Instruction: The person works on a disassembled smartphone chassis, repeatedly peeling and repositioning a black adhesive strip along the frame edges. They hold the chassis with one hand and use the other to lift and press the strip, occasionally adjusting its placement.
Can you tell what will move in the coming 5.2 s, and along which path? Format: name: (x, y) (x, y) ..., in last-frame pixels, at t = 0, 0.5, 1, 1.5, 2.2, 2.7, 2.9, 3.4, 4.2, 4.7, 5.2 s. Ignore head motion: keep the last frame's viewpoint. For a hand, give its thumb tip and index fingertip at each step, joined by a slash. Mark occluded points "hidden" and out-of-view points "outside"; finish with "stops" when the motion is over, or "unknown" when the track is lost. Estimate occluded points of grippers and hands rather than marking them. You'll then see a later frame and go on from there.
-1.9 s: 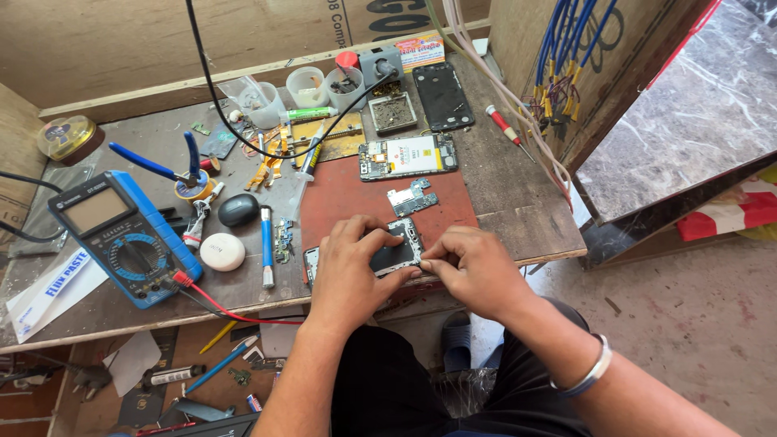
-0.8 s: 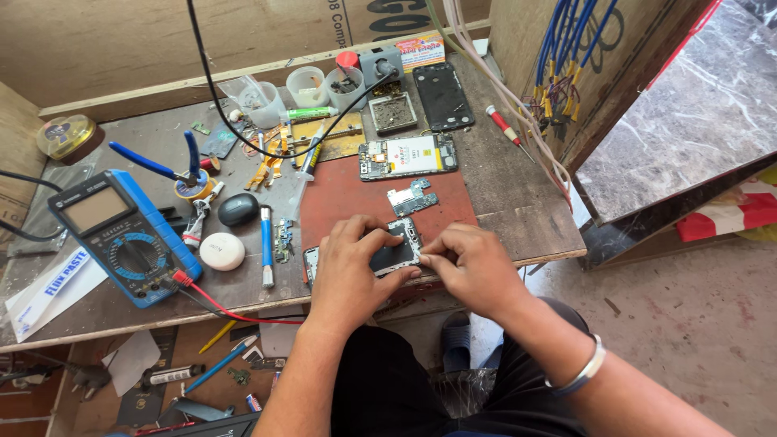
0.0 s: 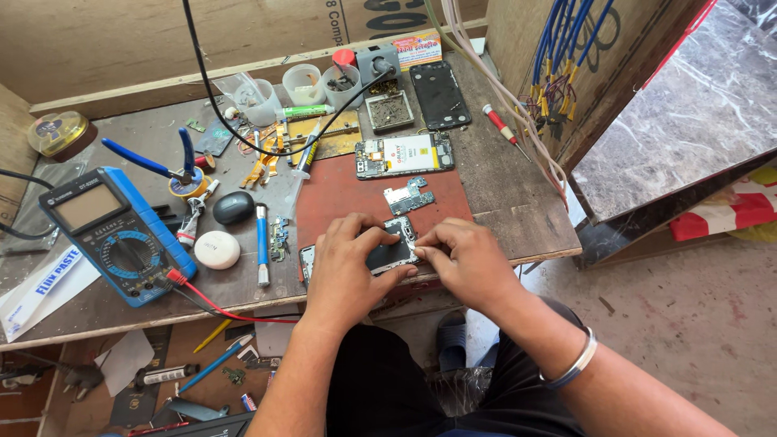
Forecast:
left hand: (411, 274)/(390, 242) (411, 274)/(391, 242) (411, 273)/(392, 241) (411, 272)/(391, 240) (411, 273)/(392, 241) (410, 272)/(391, 241) (411, 272)/(389, 242) (403, 252)/(393, 235) (369, 211)/(363, 214) (422, 328)/(418, 293) (401, 274)/(389, 242)
right hand: (423, 250)/(426, 247) (425, 251)/(426, 247) (424, 251)/(426, 249) (422, 248)/(424, 245) (421, 247)/(424, 243) (416, 246)/(419, 242) (417, 246)/(421, 242) (431, 235)/(431, 231) (425, 237)/(424, 232) (431, 234)/(429, 225) (432, 244)/(432, 239)

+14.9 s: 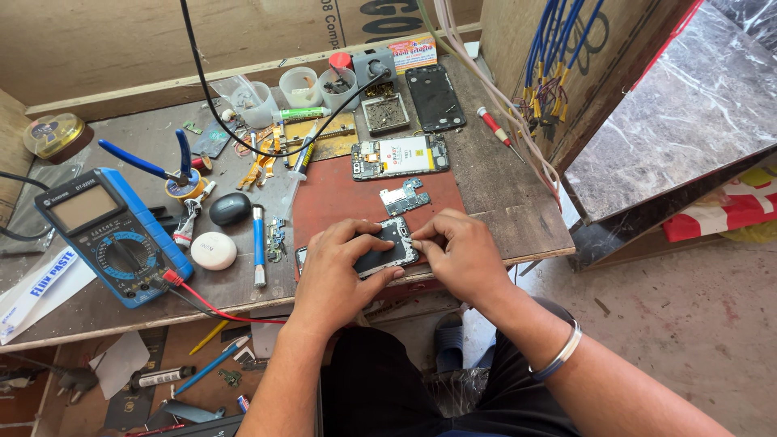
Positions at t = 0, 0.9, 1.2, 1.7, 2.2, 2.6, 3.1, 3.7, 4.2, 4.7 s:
smartphone chassis with black panel and silver frame: (358, 252) (353, 251) (351, 246) stops
left hand: (400, 276)/(386, 247) (393, 271)/(379, 244) (386, 241)/(383, 225) (385, 226)/(380, 220) (383, 224)/(377, 217) (380, 221)/(373, 218) (377, 212)/(371, 213) (371, 207)/(367, 210) (366, 202)/(366, 206) (387, 229)/(377, 229)
right hand: (420, 242)/(421, 239) (412, 239)/(413, 233) (411, 231)/(412, 224) (405, 226)/(406, 218) (408, 222)/(411, 218) (409, 222)/(413, 217) (410, 224)/(414, 220) (414, 228)/(411, 222) (425, 224)/(413, 225) (423, 223)/(411, 220)

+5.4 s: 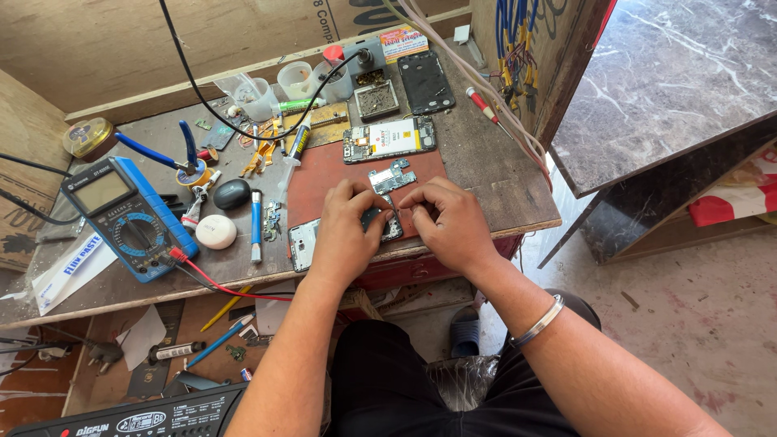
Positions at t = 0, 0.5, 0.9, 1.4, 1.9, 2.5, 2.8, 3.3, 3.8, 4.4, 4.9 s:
smartphone chassis with black panel and silver frame: (345, 232) (344, 233) (343, 233) (343, 234) (344, 232) (346, 232) (350, 233) (360, 236) stops
left hand: (387, 215)/(381, 208) (382, 205)/(376, 199) (371, 195)/(368, 199) (345, 188)/(356, 195) (385, 223)/(373, 237) (403, 239)/(381, 178) (410, 244)/(380, 167) (418, 243)/(390, 170) (418, 242)/(394, 173) (418, 244)/(397, 178) (419, 244)/(399, 179)
right hand: (417, 207)/(407, 205) (416, 208)/(406, 207) (417, 208)/(406, 207) (417, 209)/(407, 208) (416, 210)/(407, 209) (415, 209)/(416, 206) (421, 210)/(416, 198) (431, 235)/(426, 228) stops

